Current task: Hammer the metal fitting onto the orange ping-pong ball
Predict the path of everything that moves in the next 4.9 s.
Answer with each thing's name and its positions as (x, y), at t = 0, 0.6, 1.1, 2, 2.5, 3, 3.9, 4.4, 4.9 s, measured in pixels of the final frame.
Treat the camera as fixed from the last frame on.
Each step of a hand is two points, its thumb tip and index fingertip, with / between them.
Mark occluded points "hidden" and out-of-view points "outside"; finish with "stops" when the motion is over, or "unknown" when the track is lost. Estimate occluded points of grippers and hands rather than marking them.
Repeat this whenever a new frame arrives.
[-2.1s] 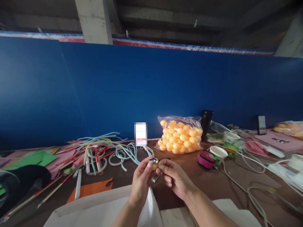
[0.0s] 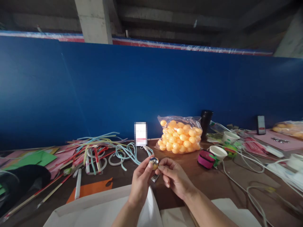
orange ping-pong ball with metal studs: (154, 164) (153, 163) (153, 163) (149, 161) (147, 159) stops
small wooden-handled hammer: hidden hidden hidden (178, 184) (176, 174) (166, 171) (165, 173) stops
left hand: (152, 163)/(153, 156) (152, 163)/(153, 156) (152, 164)/(152, 156) (146, 160)/(150, 157) (143, 159)/(146, 158) (144, 159)/(144, 155) stops
right hand: (160, 166)/(161, 167) (159, 164)/(160, 167) (158, 164)/(160, 167) (174, 178)/(176, 177) (177, 176)/(174, 179) (171, 179)/(163, 181) (169, 180)/(162, 181) stops

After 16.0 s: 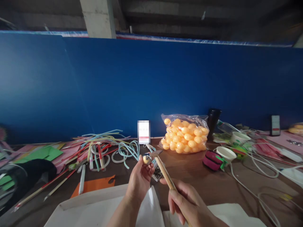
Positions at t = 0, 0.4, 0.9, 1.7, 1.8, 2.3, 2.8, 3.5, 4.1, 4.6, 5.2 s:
small wooden-handled hammer: (166, 175) (166, 176) (164, 178) (163, 180) (162, 180) (164, 178) (165, 176) (165, 176) (165, 177) (164, 177) (166, 174)
right hand: (170, 187)/(161, 181) (170, 189)/(161, 182) (169, 190)/(160, 182) (167, 193)/(159, 185) (166, 194)/(159, 186) (167, 188)/(160, 183) (169, 186)/(160, 181) (168, 187)/(160, 182) (168, 186)/(160, 182) (167, 187)/(159, 182) (170, 185)/(161, 179)

